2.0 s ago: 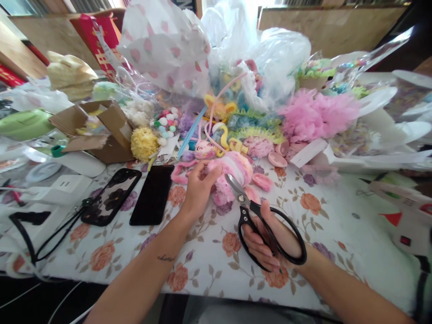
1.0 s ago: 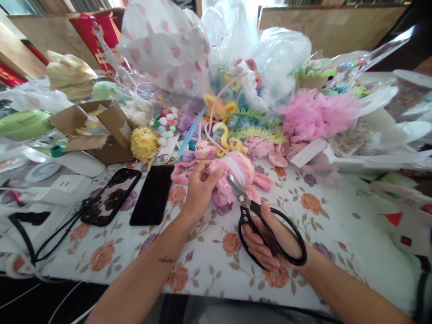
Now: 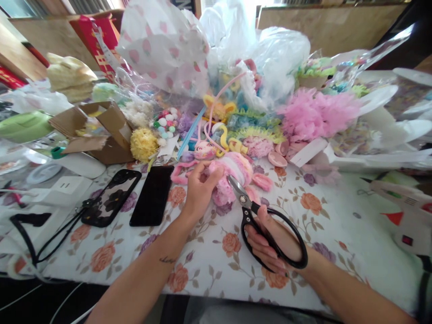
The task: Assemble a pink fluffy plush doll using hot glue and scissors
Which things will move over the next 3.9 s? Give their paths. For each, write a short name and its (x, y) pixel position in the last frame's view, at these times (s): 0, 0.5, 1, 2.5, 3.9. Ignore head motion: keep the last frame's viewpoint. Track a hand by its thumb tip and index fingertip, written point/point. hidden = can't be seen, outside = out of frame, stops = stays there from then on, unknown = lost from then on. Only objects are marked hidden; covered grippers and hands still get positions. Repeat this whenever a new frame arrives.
black-handled scissors: (261, 224) (260, 224) (261, 225) hidden (332, 219)
pink fluffy plush doll: (230, 176) (231, 177) (231, 175) (230, 178) (249, 188)
left hand: (224, 168)/(220, 167) (224, 168)/(221, 169) (222, 167)/(218, 168) (223, 167)/(218, 167) (230, 190)/(242, 184)

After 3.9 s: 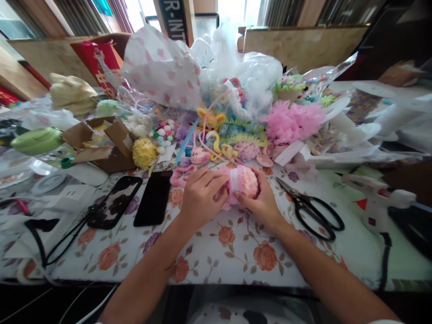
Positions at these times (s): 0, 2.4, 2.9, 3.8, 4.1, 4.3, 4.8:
pink fluffy plush doll: (238, 184) (239, 181) (247, 180) (240, 184) stops
left hand: (222, 187)/(232, 181) (137, 99)/(145, 99) (236, 182)/(238, 161) (234, 186)/(234, 169) (229, 185)/(235, 169) stops
right hand: (236, 192)/(245, 168) (246, 183)/(251, 166) (250, 187)/(258, 166) (244, 187)/(245, 168) (238, 186)/(245, 168) stops

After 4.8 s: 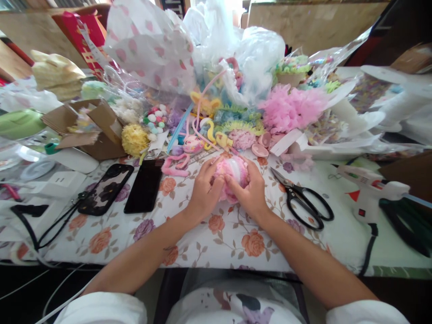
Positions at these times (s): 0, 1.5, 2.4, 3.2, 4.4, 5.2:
pink fluffy plush doll: (231, 175) (236, 180) (226, 171) (223, 168) (230, 173) (231, 177)
pink plush ear piece: (236, 194) (236, 194) (236, 194) (248, 150) (248, 153) (249, 158)
left hand: (219, 175)/(227, 159) (202, 156)/(208, 165) (216, 164)/(219, 160) (219, 160)/(215, 155) (232, 179)/(218, 161) (236, 181)/(229, 154)
right hand: (229, 174)/(236, 157) (250, 158)/(239, 159) (247, 158)/(248, 150) (249, 152)/(250, 157) (245, 158)/(246, 161) (245, 162)/(243, 164)

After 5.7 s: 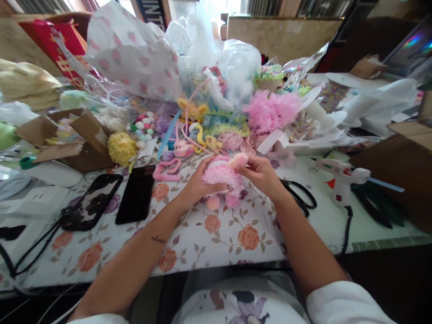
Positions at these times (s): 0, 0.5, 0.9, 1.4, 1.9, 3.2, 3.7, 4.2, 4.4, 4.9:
pink fluffy plush doll: (223, 178) (222, 182) (221, 179) (222, 179) (221, 178) (212, 159) stops
white hot glue gun: (344, 176) (344, 176) (344, 176) (344, 176) (344, 176) (344, 176) (344, 176) (341, 176) (271, 185) (257, 197)
pink plush ear piece: (238, 161) (236, 165) (236, 157) (236, 158) (232, 155) (220, 180) (202, 164) (205, 171) (204, 170) (209, 175)
left hand: (227, 186)/(218, 157) (222, 185)/(221, 155) (227, 178)/(223, 157) (227, 179)/(223, 157) (226, 175)/(222, 156) (222, 174)/(219, 178) (196, 166)/(195, 162) (204, 169)/(201, 171) (204, 170)/(200, 171) (210, 176)/(205, 175)
right hand: (234, 167)/(232, 168) (233, 171)/(230, 172) (231, 162)/(231, 166) (232, 162)/(231, 166) (228, 162)/(231, 164) (298, 184)/(296, 180) (328, 191)/(337, 194) (310, 186)/(305, 187) (251, 203)/(246, 201) (240, 209)/(242, 230)

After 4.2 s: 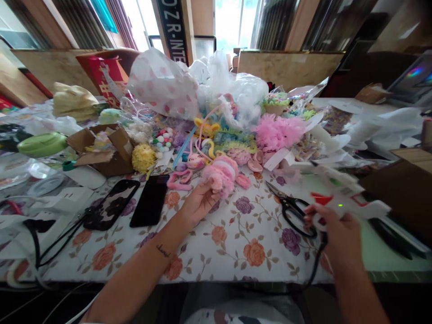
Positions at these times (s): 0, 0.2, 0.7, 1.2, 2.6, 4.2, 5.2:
white hot glue gun: (346, 196) (277, 200) (263, 210) stops
left hand: (214, 181)/(212, 182) (215, 182)/(211, 183) (220, 188)/(216, 187) (220, 189)/(216, 187) (220, 187)/(217, 186) (218, 187)/(215, 185) (222, 191)/(219, 186)
right hand: (316, 204)/(311, 205) (258, 216)/(253, 215) (247, 221)/(248, 244) (245, 222)/(251, 247) (246, 221)/(251, 241) stops

